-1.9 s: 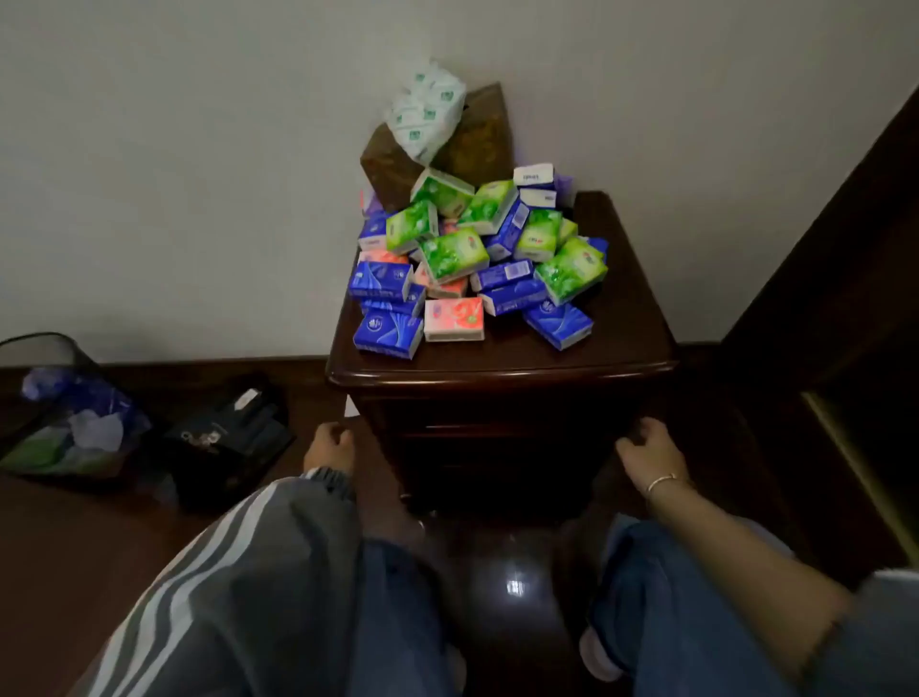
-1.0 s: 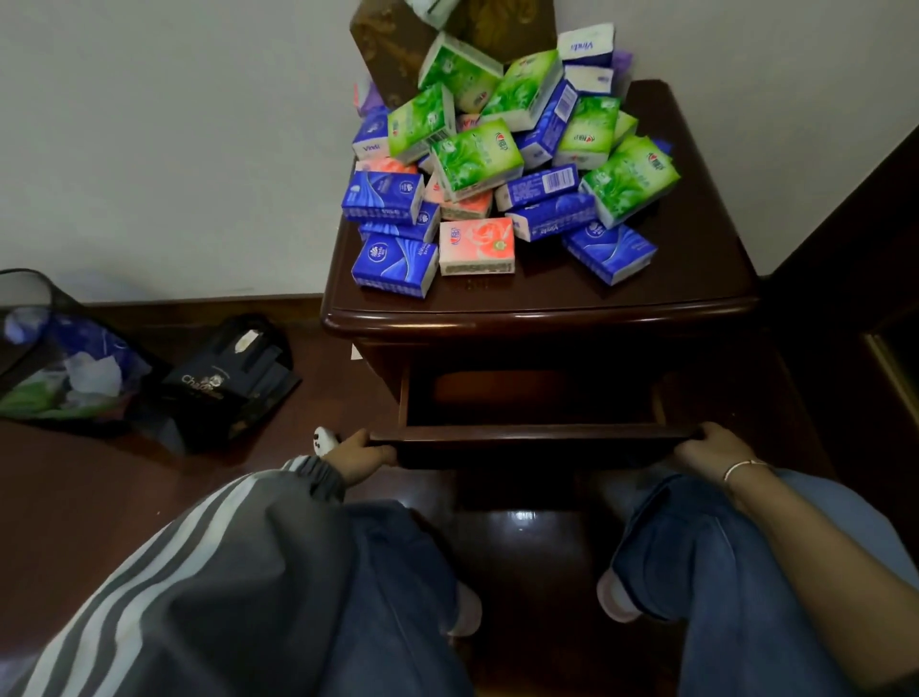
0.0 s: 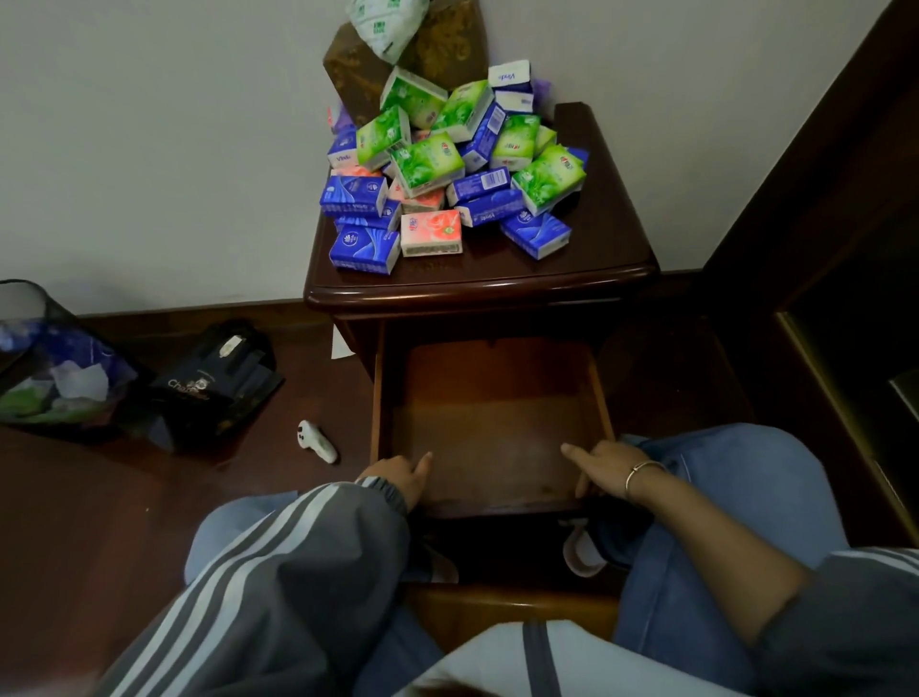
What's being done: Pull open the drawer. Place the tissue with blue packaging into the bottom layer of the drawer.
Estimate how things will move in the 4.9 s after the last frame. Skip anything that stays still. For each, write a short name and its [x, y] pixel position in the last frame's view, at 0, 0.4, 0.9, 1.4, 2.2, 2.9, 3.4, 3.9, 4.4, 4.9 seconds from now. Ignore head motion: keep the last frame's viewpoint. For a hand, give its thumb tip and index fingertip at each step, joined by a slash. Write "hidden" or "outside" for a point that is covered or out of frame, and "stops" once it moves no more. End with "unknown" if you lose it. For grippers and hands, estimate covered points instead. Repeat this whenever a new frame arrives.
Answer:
blue tissue pack: [353, 194] [353, 194] [353, 194] [360, 194] [365, 219] [328, 280] [350, 282] stops
blue tissue pack: [365, 249] [365, 249] [365, 249] [365, 249] [387, 247] [341, 271] [357, 276] stops
blue tissue pack: [491, 207] [491, 207] [491, 207] [491, 207] [491, 207] [491, 207] [487, 213] [480, 215] [338, 204] [345, 223]
blue tissue pack: [372, 220] [372, 220] [372, 220] [372, 220] [372, 220] [372, 220] [372, 220] [372, 220] [372, 220] [360, 241]
left hand: [430, 453]/[404, 489] [425, 434]/[407, 474] [354, 276]/[331, 232] [394, 260]/[365, 186] [400, 266]/[376, 218] [351, 286]/[309, 258] [359, 290]/[322, 259] stops
right hand: [562, 442]/[581, 502] [563, 433]/[581, 470] [524, 266]/[531, 219] [520, 264]/[523, 223] [521, 265]/[524, 226] [523, 268]/[524, 242] [503, 250]/[510, 201] [505, 231]/[499, 204] [345, 211]/[345, 187] [352, 248]/[338, 197]

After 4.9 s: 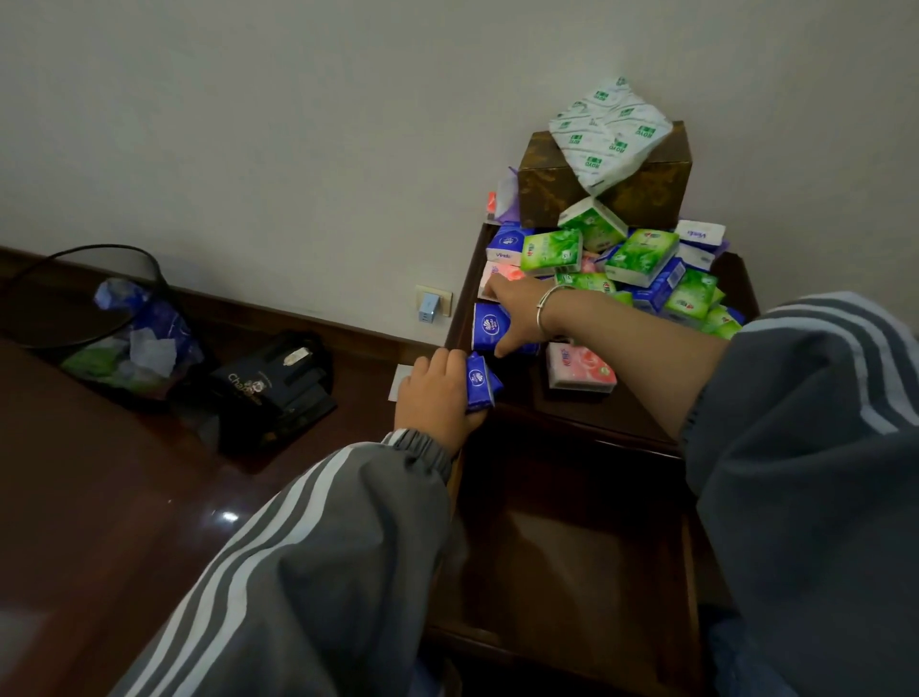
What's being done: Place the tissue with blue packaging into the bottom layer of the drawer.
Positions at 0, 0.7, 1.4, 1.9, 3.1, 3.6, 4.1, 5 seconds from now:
blue tissue pack: [477, 381] [440, 391] [417, 483] [368, 469] [525, 557] [503, 600] [492, 599] [492, 597]
blue tissue pack: [490, 384] [459, 387] [436, 494] [392, 473] [539, 573] hidden hidden hidden
blue tissue pack: [490, 323] [526, 289] [496, 555] [489, 583] hidden [453, 584] stops
blue tissue pack: [495, 342] [506, 283] [486, 565] [481, 607] hidden hidden hidden hidden
left hand: [484, 403]/[464, 358] [464, 406]/[432, 370] [445, 485]/[415, 475] [396, 462]/[369, 461] [532, 620]/[524, 532] [453, 515]/[449, 522] [440, 514]/[449, 520] [444, 516]/[445, 518]
right hand: [494, 354]/[490, 296] [499, 316]/[534, 280] [477, 586]/[507, 550] [485, 597]/[490, 595] [516, 557]/[522, 529] [503, 590]/[509, 567] [497, 592]/[490, 590] [506, 583]/[515, 567]

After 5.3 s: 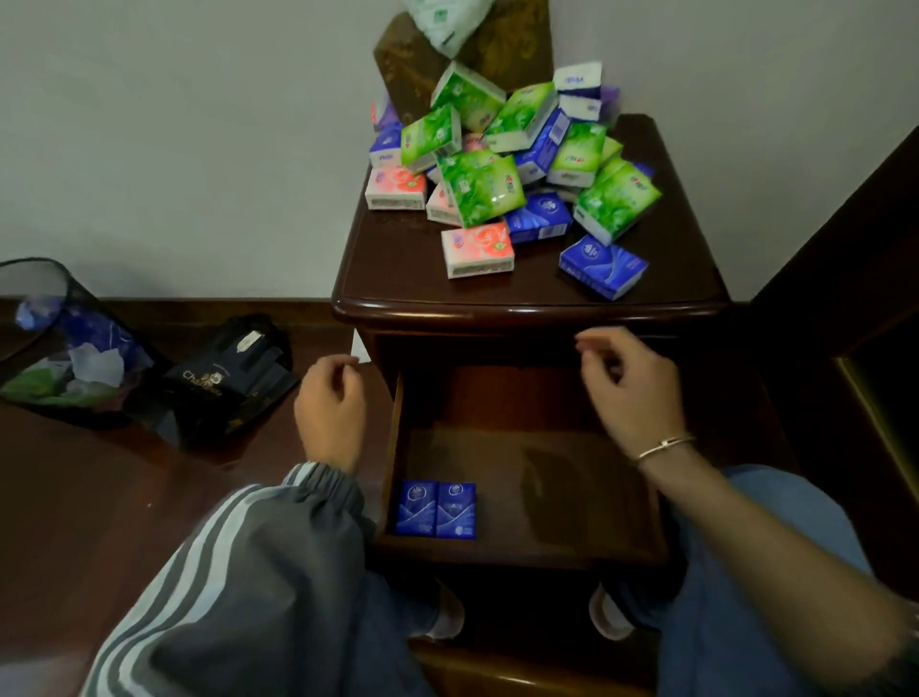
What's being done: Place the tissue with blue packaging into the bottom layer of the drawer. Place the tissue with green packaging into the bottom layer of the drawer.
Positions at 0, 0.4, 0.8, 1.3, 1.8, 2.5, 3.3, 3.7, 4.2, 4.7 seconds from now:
blue tissue pack: [543, 145] [543, 145] [543, 145] [543, 145] [543, 145] [543, 145] [543, 145] [541, 144] [549, 153] [528, 197]
green tissue pack: [487, 190] [487, 190] [490, 190] [436, 129] [450, 137] [443, 147] [406, 222] stops
green tissue pack: [431, 138] [431, 138] [431, 138] hidden hidden [419, 139] [382, 226] stops
left hand: [343, 369]/[354, 359] [459, 235]/[439, 205] [493, 192]/[444, 160] [432, 128]/[419, 139] [448, 132]/[429, 149] [448, 143]/[426, 140] [403, 216]/[383, 223] stops
right hand: [585, 353]/[576, 337] [643, 247]/[672, 210] [649, 249]/[659, 236] [649, 249]/[656, 240] [647, 253]/[658, 239] [650, 249]/[658, 237] [593, 171]/[616, 141] [511, 184]/[543, 83] [516, 179]/[563, 102] [507, 219]/[545, 187]

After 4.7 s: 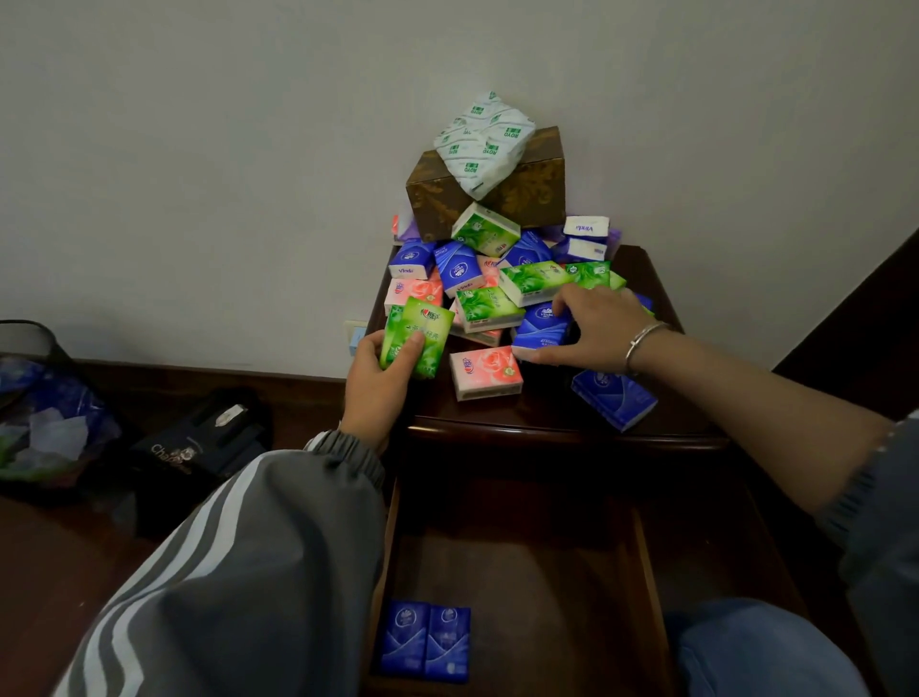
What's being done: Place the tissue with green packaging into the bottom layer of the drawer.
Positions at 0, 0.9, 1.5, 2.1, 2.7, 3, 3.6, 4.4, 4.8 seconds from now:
blue tissue pack: [543, 328] [545, 349] [612, 309] [531, 602] [517, 626] [529, 622] [500, 625] [490, 650] [490, 650]
blue tissue pack: [538, 342] [525, 346] [589, 292] [506, 605] [496, 644] [505, 649] [491, 666] hidden hidden
green tissue pack: [421, 336] [427, 339] [412, 333] [376, 519] [392, 531] [392, 525] [377, 526] [416, 538] [457, 545]
green tissue pack: [395, 335] [401, 336] [386, 334] [391, 457] [395, 570] [395, 566] [381, 566] [414, 580] [445, 575]
left hand: [419, 333]/[399, 333] [427, 337]/[404, 333] [409, 334]/[392, 331] [369, 513]/[363, 508] [387, 523]/[384, 520] [387, 512]/[389, 519] [369, 513]/[378, 522] [414, 529]/[423, 535] [413, 533]/[394, 532]
right hand: [525, 350]/[558, 318] [533, 381]/[538, 312] [572, 334]/[614, 278] [510, 630]/[524, 587] [497, 651]/[514, 611] [510, 632]/[524, 623] [495, 636]/[500, 598] [474, 522]/[456, 536] [464, 542]/[466, 528]

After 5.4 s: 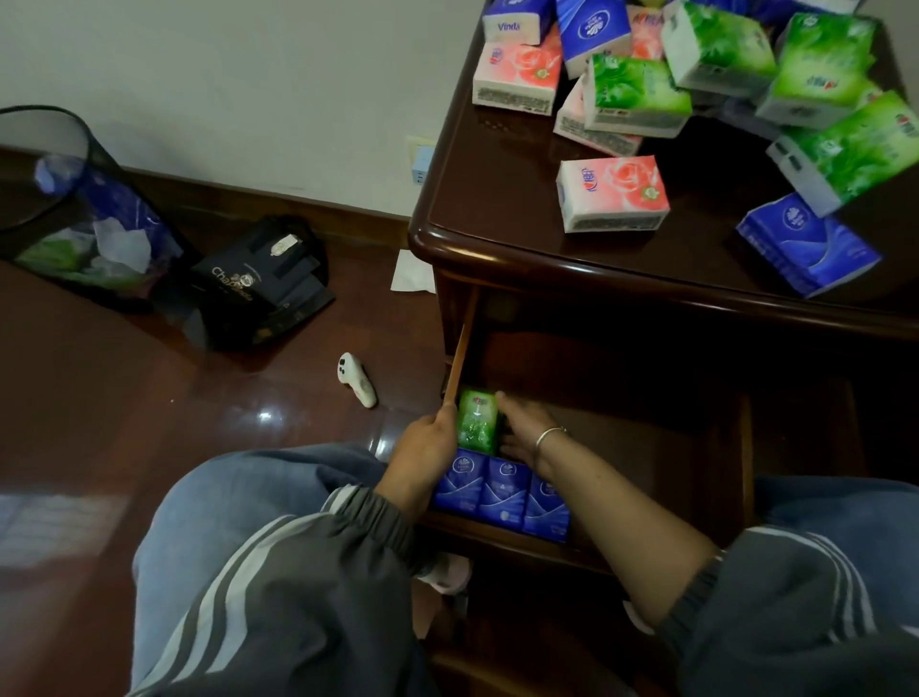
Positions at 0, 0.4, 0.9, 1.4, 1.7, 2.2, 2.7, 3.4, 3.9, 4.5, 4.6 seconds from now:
green tissue pack: [718, 49] [718, 49] [718, 49] [718, 49] [734, 50] [675, 36] [664, 68] [496, 144] stops
green tissue pack: [636, 95] [636, 95] [636, 95] [636, 95] [636, 95] [636, 95] [663, 117] [520, 165] stops
green tissue pack: [850, 149] [850, 149] [850, 149] [850, 149] [850, 149] [850, 149] [850, 149] [850, 149] [850, 149] [902, 61] [879, 18]
left hand: [448, 395]/[458, 427] [454, 395]/[462, 426] [463, 347]/[469, 338] [663, 118]/[640, 90] [738, 83]/outside [678, 67]/outside [654, 134]/[650, 29] [523, 181]/[464, 139] stops
right hand: [490, 394]/[487, 403] [522, 387]/[515, 406] outside [879, 273]/outside [886, 276]/outside [893, 275]/outside [896, 277]/outside [897, 279]/outside [883, 228]/outside [828, 127]/outside [804, 97]/outside

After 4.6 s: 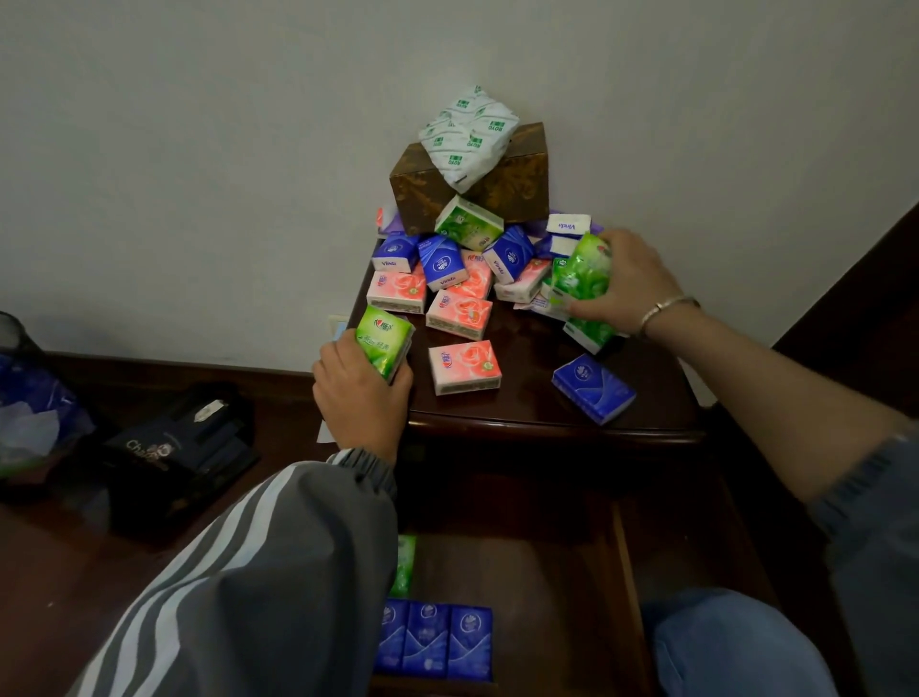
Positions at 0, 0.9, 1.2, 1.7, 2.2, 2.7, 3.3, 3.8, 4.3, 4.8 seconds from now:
green tissue pack: [383, 341] [381, 340] [336, 363] [431, 559] [463, 550] [480, 557] hidden hidden [432, 569] [432, 569]
green tissue pack: [402, 351] [400, 352] [368, 369] [453, 573] hidden hidden hidden hidden hidden hidden
green tissue pack: [587, 269] [599, 256] [682, 355] [548, 555] [571, 530] [577, 522] [569, 529] [543, 532] [480, 562] [475, 563]
green tissue pack: [564, 282] [567, 264] [639, 344] [521, 570] [541, 540] [544, 533] [539, 541] [520, 542] [469, 587] [468, 597]
left hand: [404, 360]/[355, 338] [401, 357]/[352, 337] [376, 372]/[332, 352] [454, 579]/[419, 561] [486, 562]/[431, 533] [490, 579]/[495, 535] [475, 573]/[475, 527] [467, 560]/[472, 531] [377, 531]/[367, 549] [379, 521]/[368, 543]
right hand: [563, 307]/[596, 242] [553, 292]/[610, 231] [618, 388]/[678, 328] [520, 582]/[540, 537] [541, 541]/[573, 515] [546, 530]/[581, 510] [539, 542]/[580, 520] [520, 569]/[552, 509] [474, 604]/[479, 532] [461, 592]/[473, 531]

